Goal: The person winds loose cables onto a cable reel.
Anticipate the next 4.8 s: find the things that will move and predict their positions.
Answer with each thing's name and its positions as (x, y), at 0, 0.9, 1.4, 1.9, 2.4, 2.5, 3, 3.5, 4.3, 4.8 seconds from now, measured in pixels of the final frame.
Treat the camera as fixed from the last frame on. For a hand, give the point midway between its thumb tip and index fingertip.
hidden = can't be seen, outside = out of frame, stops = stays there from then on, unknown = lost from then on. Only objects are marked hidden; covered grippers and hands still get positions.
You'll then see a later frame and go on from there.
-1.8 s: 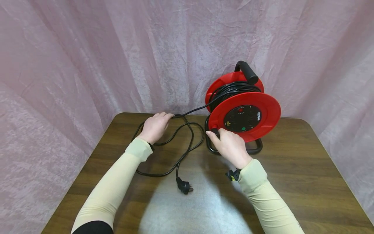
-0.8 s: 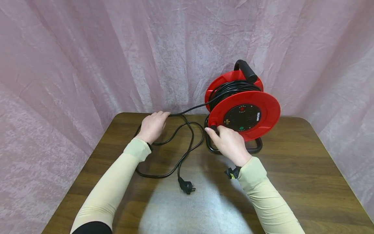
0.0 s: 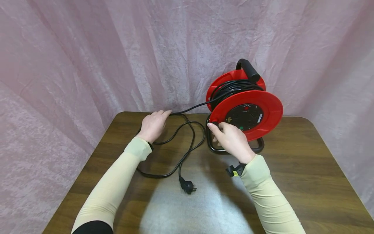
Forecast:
left hand: (167, 115) (167, 113) (167, 114) (167, 112) (162, 112) (160, 112) (159, 117) stops
right hand: (210, 130) (210, 126) (212, 124) (216, 119) (222, 115) (224, 113) (235, 108) (252, 105) (260, 106) (264, 106)

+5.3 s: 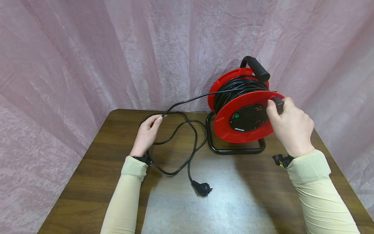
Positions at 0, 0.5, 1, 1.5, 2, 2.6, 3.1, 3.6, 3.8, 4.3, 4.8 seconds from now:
left hand: (162, 117) (165, 119) (168, 121) (169, 121) (170, 124) (171, 125) (172, 125) (174, 125) (174, 126) (175, 127) (177, 131)
right hand: (275, 108) (280, 109) (283, 111) (284, 112) (285, 115) (286, 119) (285, 118) (285, 120) (285, 120) (284, 123) (282, 128)

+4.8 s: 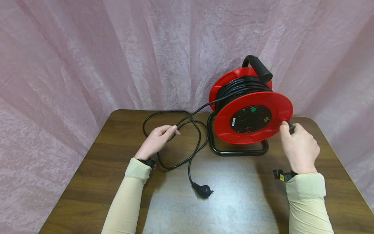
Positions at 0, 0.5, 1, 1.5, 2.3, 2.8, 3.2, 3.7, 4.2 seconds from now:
black power cable with plug: (176, 135) (176, 134) (176, 134) (177, 134) (177, 133) (178, 133) (180, 138) (189, 141) hidden
left hand: (176, 131) (175, 132) (177, 131) (177, 132) (175, 130) (175, 132) (183, 152) (187, 178) unknown
right hand: (285, 130) (285, 132) (282, 134) (279, 135) (277, 136) stops

